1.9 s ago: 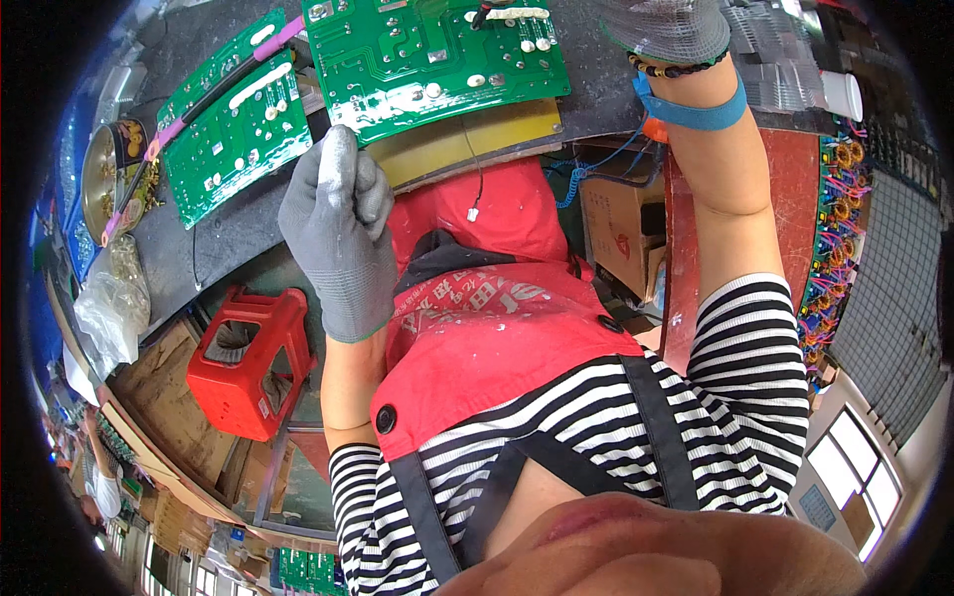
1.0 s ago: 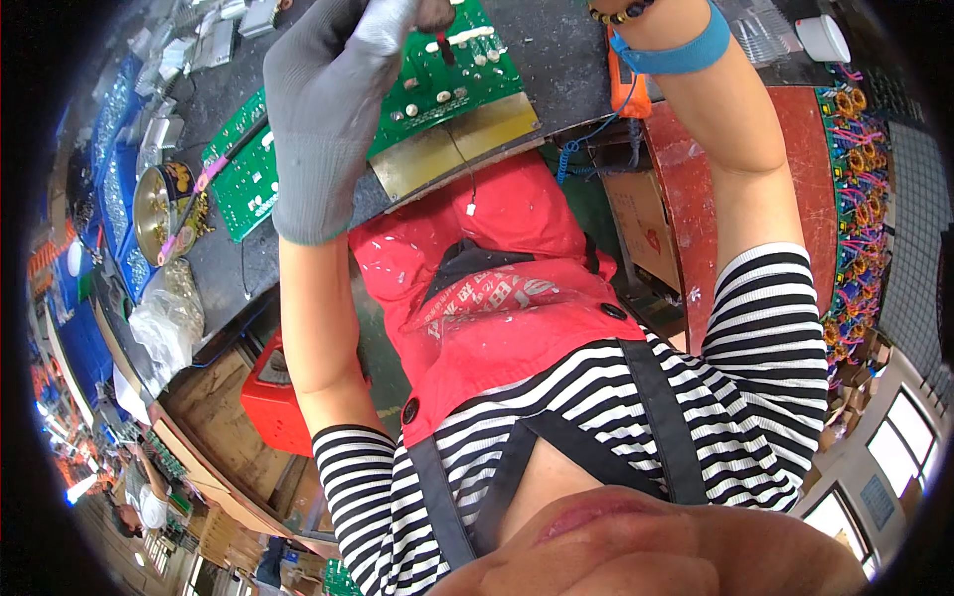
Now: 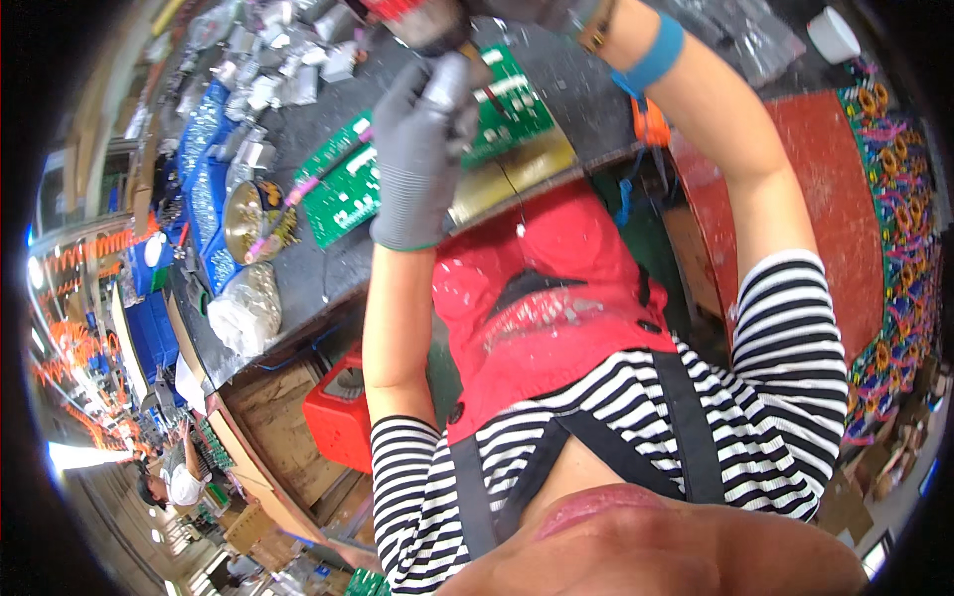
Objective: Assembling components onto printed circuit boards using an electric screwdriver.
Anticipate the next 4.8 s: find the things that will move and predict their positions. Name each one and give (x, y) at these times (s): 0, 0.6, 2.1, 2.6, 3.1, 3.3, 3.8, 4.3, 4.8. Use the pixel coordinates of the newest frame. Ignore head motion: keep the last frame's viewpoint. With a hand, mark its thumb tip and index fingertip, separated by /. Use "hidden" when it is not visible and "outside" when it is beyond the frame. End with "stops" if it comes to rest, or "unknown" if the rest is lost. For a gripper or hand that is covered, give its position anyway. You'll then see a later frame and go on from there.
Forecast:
red electric screwdriver: (417, 15) (542, 53) (445, 6) (388, 156) (396, 152) (405, 139) (414, 137) (448, 89) (472, 59)
green circuit board with cable: (495, 107) (495, 107) (495, 107) (495, 107) (495, 107) (495, 107) (495, 107) (495, 107) (463, 124)
left hand: (463, 75)/(472, 79) (450, 202)/(470, 193) (410, 150)/(443, 158) (435, 185)/(474, 183) (436, 189)/(475, 190) (437, 185)/(475, 187) (443, 181)/(485, 177) (451, 200)/(465, 188) (424, 200)/(437, 195)
right hand: outside (545, 66)/(535, 56) outside (320, 47)/(287, 74) (342, 52)/(306, 65) (347, 41)/(314, 46) (369, 62)/(331, 59) outside outside

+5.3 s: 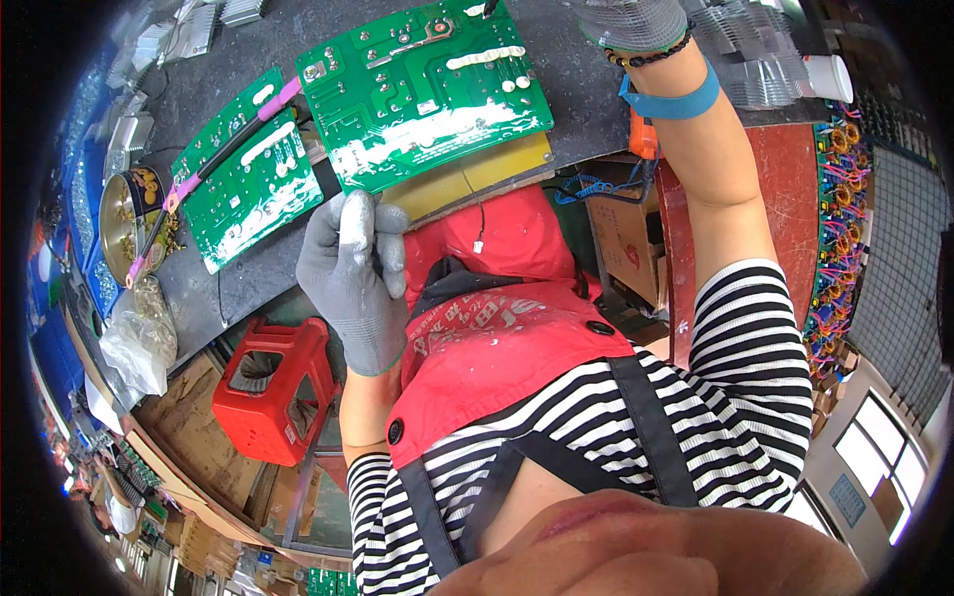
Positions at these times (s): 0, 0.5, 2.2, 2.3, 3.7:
red electric screwdriver: (490, 6) (491, 4) (381, 253) (383, 258) (488, 83)
green circuit board with cable: (423, 97) (424, 94) (417, 125) stops
left hand: (350, 203)/(369, 193) (350, 202)/(366, 193) (367, 211)/(430, 207) (363, 208)/(428, 202) (367, 222)/(381, 193)

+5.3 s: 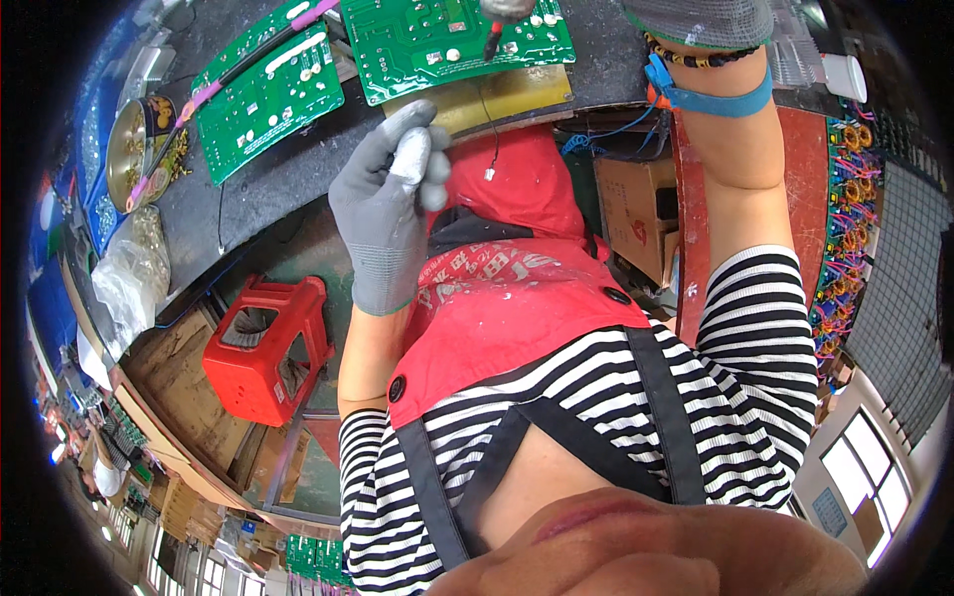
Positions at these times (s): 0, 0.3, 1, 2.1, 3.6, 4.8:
red electric screwdriver: hidden hidden (522, 30) outside (487, 25) outside
left hand: (413, 136)/(423, 119) (413, 131)/(430, 112) (436, 109)/(485, 127) (353, 124)/(377, 116) (498, 147)/(469, 133) (389, 142)/(399, 116)

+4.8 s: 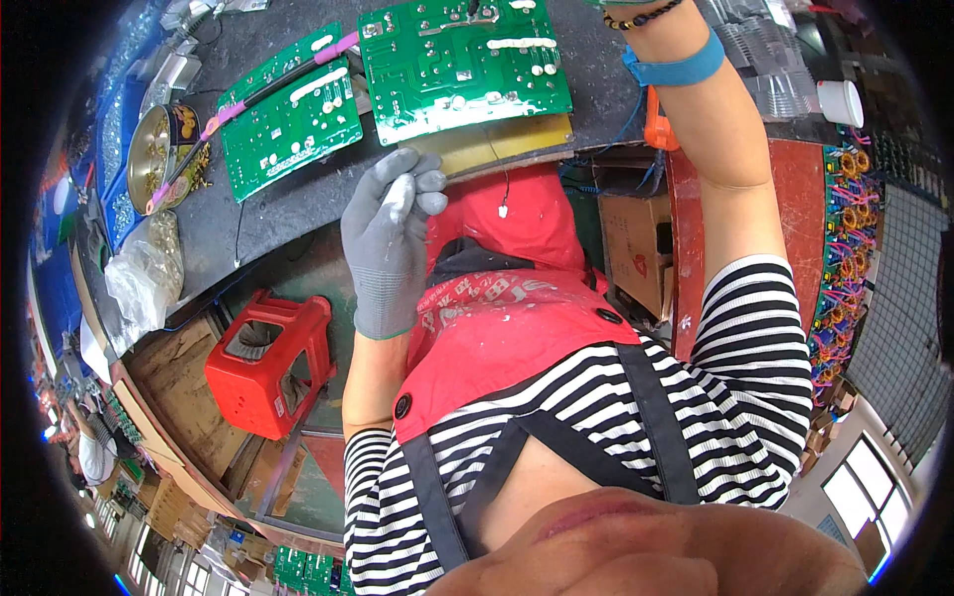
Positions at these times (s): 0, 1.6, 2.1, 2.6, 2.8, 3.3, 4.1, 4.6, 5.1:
red electric screwdriver: (474, 7) (363, 117) (344, 115) (418, 22) outside outside outside outside hidden
left hand: (401, 175)/(411, 151) (368, 166)/(387, 141) (357, 167)/(415, 151) (369, 151)/(430, 127) (355, 162)/(410, 140) (377, 162)/(415, 146) (74, 159)/(104, 134) (161, 92)/(164, 79) (169, 85)/(168, 75)

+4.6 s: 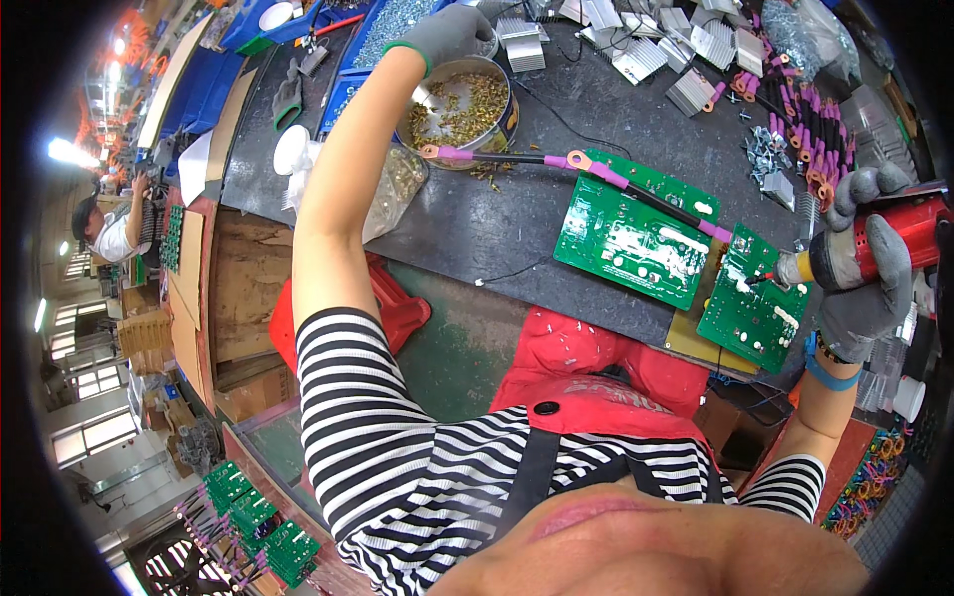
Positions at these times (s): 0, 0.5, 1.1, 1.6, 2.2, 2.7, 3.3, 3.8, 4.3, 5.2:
red electric screwdriver: (876, 247) (879, 235) (771, 177) (734, 194) (743, 198) (727, 171) (817, 214) (878, 196) (854, 183) (850, 176)
green circuit board with cable: (754, 298) (754, 298) (754, 298) (754, 298) (754, 298) (754, 298) (754, 298) (754, 298) (751, 327) (756, 322)
left hand: (479, 43)/(486, 34) (472, 38)/(475, 26) (619, 219)/(634, 222) (648, 280)/(659, 291) (679, 272)/(701, 275) (677, 253)/(684, 204) (746, 288)/(754, 277) (755, 293)/(756, 274) (708, 269)/(715, 265) (723, 267)/(730, 294)
right hand: (881, 234)/(877, 158) (874, 231)/(868, 148) (901, 196)/(883, 126) (876, 217)/(855, 182) (869, 229)/(846, 204) (848, 145)/(836, 139) (907, 196)/(903, 171) (892, 203)/(886, 173) (880, 204)/(866, 136) (877, 207)/(868, 138)

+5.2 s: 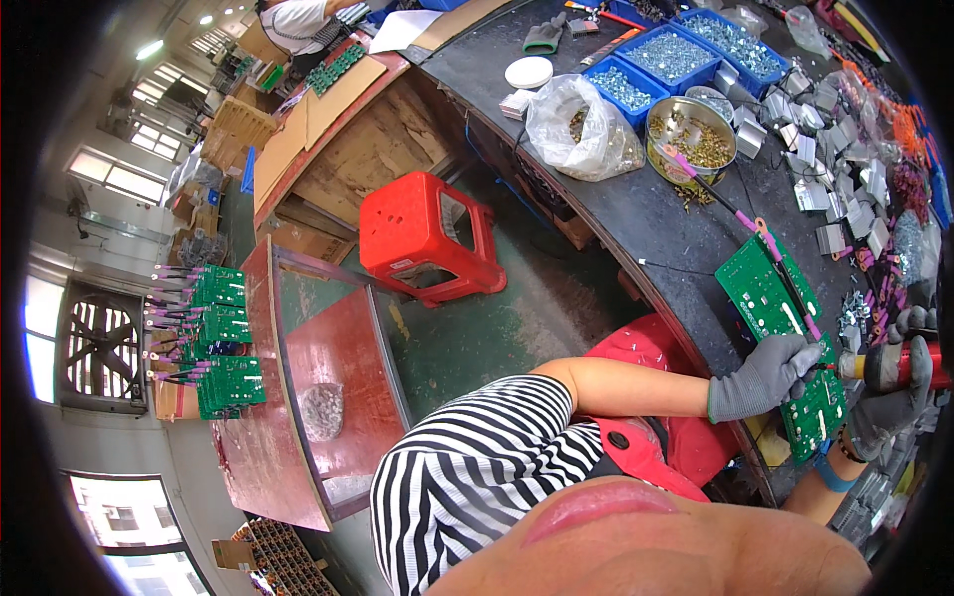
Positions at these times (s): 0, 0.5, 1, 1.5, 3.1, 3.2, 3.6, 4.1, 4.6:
red electric screwdriver: (899, 365) (876, 327) (837, 298) (828, 299) hidden hidden hidden hidden hidden
green circuit board with cable: (768, 291) (774, 299) (759, 297) (760, 298) (751, 280) (732, 282) (339, 348) (241, 452) (240, 418)
green circuit board with cable: (812, 405) (813, 393) (813, 393) (813, 393) (807, 422) (802, 414) (668, 406) (571, 414) (532, 427)
left hand: (816, 346)/(804, 377) (792, 350)/(823, 289) (776, 353)/(800, 306) (779, 355)/(801, 306) (783, 219)/(768, 222) (771, 225)/(754, 223) (265, 340)/(275, 332) (192, 438)/(199, 442) (192, 407)/(194, 413)
right hand: (916, 351)/(925, 313) (932, 328)/(934, 309) (890, 269)/(891, 270) (875, 259)/(890, 252) (860, 408)/(867, 401) (867, 414)/(873, 406) (763, 360)/(771, 353) (644, 357)/(657, 349) (611, 385)/(629, 378)

